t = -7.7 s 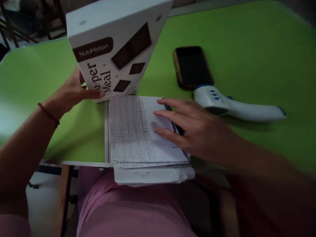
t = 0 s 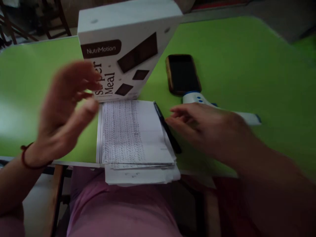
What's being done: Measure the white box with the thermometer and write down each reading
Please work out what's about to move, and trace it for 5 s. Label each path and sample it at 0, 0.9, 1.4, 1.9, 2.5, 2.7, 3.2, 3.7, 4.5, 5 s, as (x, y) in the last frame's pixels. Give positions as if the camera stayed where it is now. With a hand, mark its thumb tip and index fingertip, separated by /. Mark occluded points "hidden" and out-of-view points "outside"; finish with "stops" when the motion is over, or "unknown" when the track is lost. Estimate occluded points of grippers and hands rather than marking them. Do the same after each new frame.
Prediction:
black pen: (167, 128) (218, 98) (199, 108) (189, 111) (190, 111) (189, 110) (185, 111) (188, 112) stops
left hand: (114, 112)/(122, 82) (141, 143)/(135, 117) stops
right hand: (164, 118)/(168, 118) (184, 79)/(170, 92) (152, 104)/(155, 103) (148, 105)/(151, 106) (149, 104)/(152, 106) (149, 104)/(151, 106) (146, 105)/(149, 106) (147, 106)/(150, 106) (148, 105)/(151, 106) (149, 104)/(151, 106)

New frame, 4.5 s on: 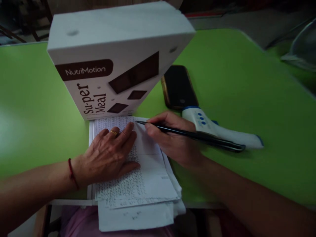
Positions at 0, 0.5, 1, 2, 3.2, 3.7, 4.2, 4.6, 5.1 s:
white NutriMotion box: (118, 60) (118, 60) (118, 60) (118, 60) (118, 60) (118, 60) (113, 72) (112, 72) (118, 102)
black pen: (191, 135) (191, 136) (195, 134) (195, 134) (196, 134) (161, 134) (151, 150) stops
left hand: (137, 166)/(132, 135) (138, 166)/(132, 135) (137, 166)/(132, 135) (139, 166)/(132, 135) (139, 166)/(133, 135) (132, 167)/(123, 145) (93, 110)/(88, 78) (97, 114)/(86, 90) (99, 139)/(102, 116)
right hand: (144, 124)/(148, 125) (145, 124)/(148, 126) (151, 122)/(152, 125) (150, 122)/(151, 125) (149, 122)/(151, 125) (161, 123)/(143, 116) (172, 125)/(156, 117) (132, 177)/(130, 157) (189, 145)/(186, 136)

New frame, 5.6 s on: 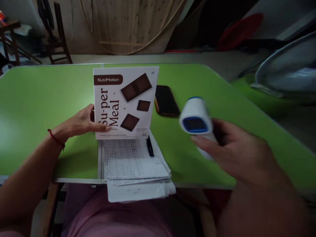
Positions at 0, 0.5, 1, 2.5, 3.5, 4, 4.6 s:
white NutriMotion box: (125, 103) (125, 105) (124, 106) (125, 108) (113, 74) (112, 87) (115, 86)
white and blue infrared thermometer: (199, 128) (153, 122) (146, 123) (196, 130) (203, 137) stops
black pen: (150, 145) (150, 145) (150, 145) (150, 145) (146, 135) (153, 135) (193, 130)
left hand: (112, 131)/(110, 113) (113, 135)/(114, 117) (112, 136)/(114, 118) (112, 135)/(113, 110) (106, 108)/(104, 91) (102, 113)/(99, 96) (103, 108)/(82, 81)
right hand: (188, 136)/(194, 129) (147, 128)/(139, 132) (137, 125)/(133, 130) (191, 138)/(192, 129) (141, 128)/(145, 127) (147, 126)/(139, 125) (168, 113)/(161, 114)

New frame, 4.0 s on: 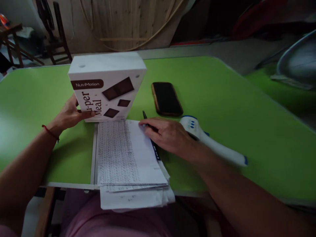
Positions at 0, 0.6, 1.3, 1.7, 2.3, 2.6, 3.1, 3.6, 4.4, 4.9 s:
black pen: (152, 136) (192, 133) (171, 126) (169, 127) (168, 128) (169, 128) (169, 127) (170, 127) stops
left hand: (97, 115)/(94, 97) (94, 110)/(71, 83) (126, 147)/(124, 136) stops
right hand: (146, 127)/(138, 125) (166, 113)/(160, 114) (142, 124)/(143, 126) (141, 124)/(141, 126) (140, 124)/(141, 127) (141, 124)/(141, 127) (140, 124)/(142, 127) (143, 123)/(143, 127) stops

